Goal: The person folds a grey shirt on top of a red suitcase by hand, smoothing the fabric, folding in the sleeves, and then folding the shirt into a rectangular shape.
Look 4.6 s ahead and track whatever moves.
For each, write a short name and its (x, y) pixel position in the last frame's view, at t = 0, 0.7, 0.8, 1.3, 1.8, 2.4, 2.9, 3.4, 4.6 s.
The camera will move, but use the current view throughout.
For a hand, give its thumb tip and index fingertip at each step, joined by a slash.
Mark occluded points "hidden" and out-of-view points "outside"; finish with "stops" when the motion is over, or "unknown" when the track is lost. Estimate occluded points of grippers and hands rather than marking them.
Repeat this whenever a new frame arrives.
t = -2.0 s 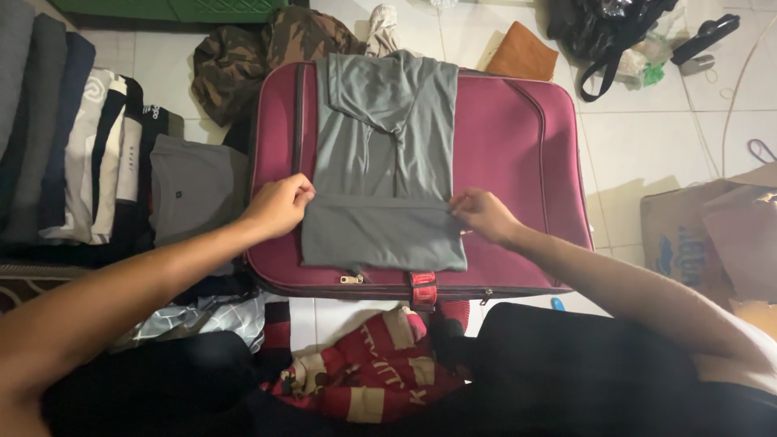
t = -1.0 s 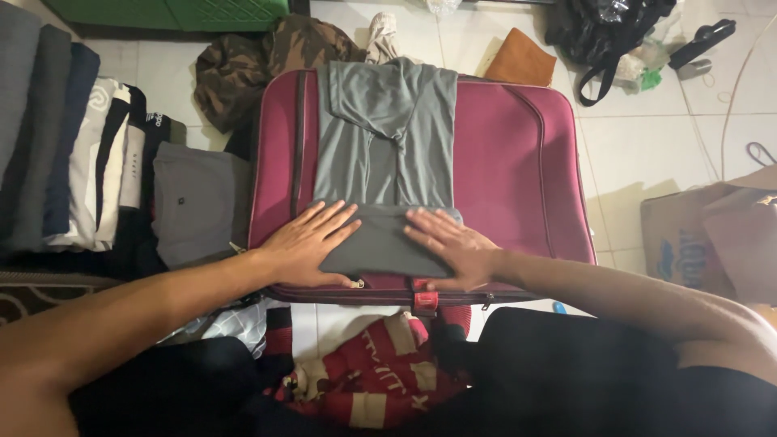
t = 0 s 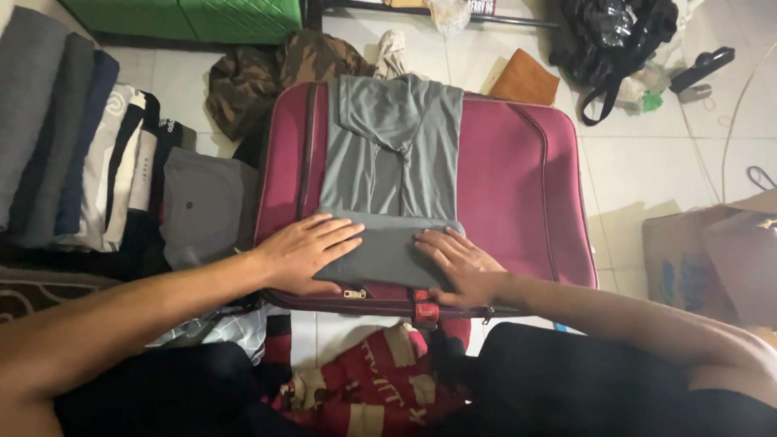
grey shirt: (392, 180) (394, 181) (390, 177) (389, 176) (389, 158) (385, 155) (388, 179) (392, 176) (388, 157)
left hand: (340, 295)/(359, 242) (329, 274)/(361, 232) (331, 273)/(360, 231) (337, 264)/(361, 223) (356, 219)/(355, 211) (331, 213)/(331, 201) (339, 267)/(330, 257) (321, 253)/(317, 241) (331, 227)/(303, 229)
right hand: (432, 293)/(416, 245) (450, 285)/(416, 241) (445, 281)/(414, 237) (439, 269)/(418, 224) (427, 245)/(412, 215) (426, 254)/(428, 237) (436, 295)/(445, 283) (448, 249)/(441, 251) (457, 224)/(460, 232)

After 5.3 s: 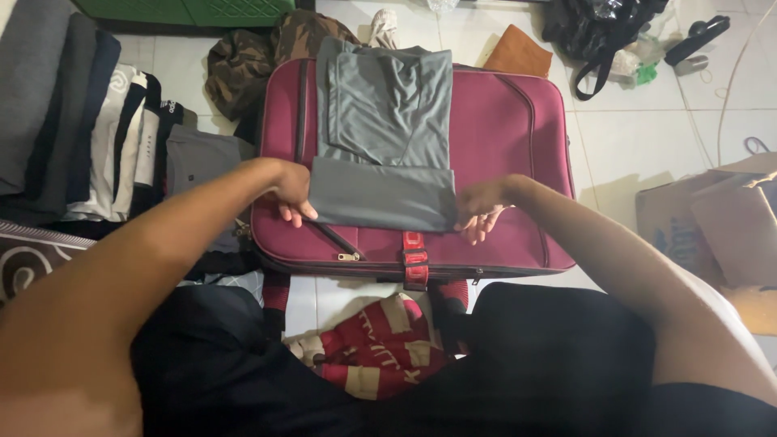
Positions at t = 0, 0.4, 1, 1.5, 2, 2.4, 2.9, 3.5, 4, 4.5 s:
grey shirt: (384, 138) (383, 138) (384, 142) (385, 134) (383, 132) (385, 135) (385, 136) (382, 161) stops
left hand: (315, 218)/(302, 218) (325, 160)/(302, 171) (369, 183)/(362, 167) (355, 208)/(357, 168) (364, 227)/(370, 176) (359, 232)/(370, 183) (353, 217)/(369, 191) (354, 171)/(345, 155) (345, 106)/(336, 94) (334, 93)/(326, 90)
right hand: (454, 229)/(458, 235) (442, 171)/(450, 168) (399, 187)/(404, 158) (413, 201)/(429, 160) (403, 204)/(409, 160) (402, 218)/(403, 173) (431, 228)/(404, 194) (426, 145)/(423, 139) (434, 92)/(436, 86) (437, 87)/(442, 84)

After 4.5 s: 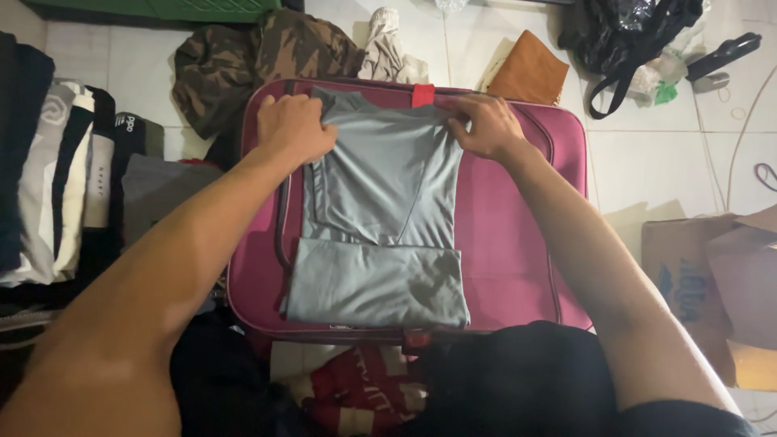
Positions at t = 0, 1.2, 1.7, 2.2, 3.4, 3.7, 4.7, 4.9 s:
grey shirt: (380, 212) (381, 211) (384, 209) (385, 208) (390, 197) (390, 173) (386, 167) (384, 166)
left hand: (326, 128)/(316, 119) (343, 170)/(349, 145) (360, 200)/(352, 145) (336, 129)/(321, 86) (317, 285)/(317, 260) (324, 168)/(317, 171) (319, 203)/(299, 207) (311, 211)/(300, 212)
right hand: (448, 123)/(453, 118) (420, 156)/(429, 136) (406, 173)/(407, 129) (441, 145)/(448, 108) (454, 298)/(445, 270) (457, 178)/(452, 173) (450, 204)/(459, 213) (454, 219)/(459, 219)

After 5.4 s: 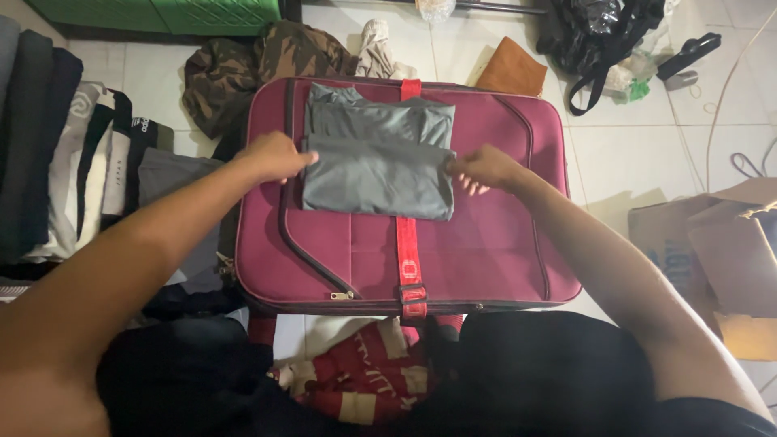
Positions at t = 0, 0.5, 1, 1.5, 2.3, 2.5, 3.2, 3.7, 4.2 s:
grey shirt: (379, 152) (379, 152) (380, 149) (380, 151) (379, 150) (379, 153) (382, 210) (380, 198) (380, 157)
left hand: (315, 158)/(299, 173) (302, 129)/(299, 135) (368, 189)/(364, 151) (354, 195)/(350, 148) (336, 152)/(329, 134) (332, 179)/(336, 167) (321, 130)/(307, 118) (307, 85)/(309, 83) (310, 44)/(301, 32)
right hand: (447, 171)/(457, 184) (458, 152)/(458, 163) (395, 183)/(405, 148) (412, 185)/(429, 145) (426, 158)/(426, 141) (441, 194)/(435, 183) (444, 138)/(458, 125) (447, 97)/(446, 94) (443, 63)/(454, 52)

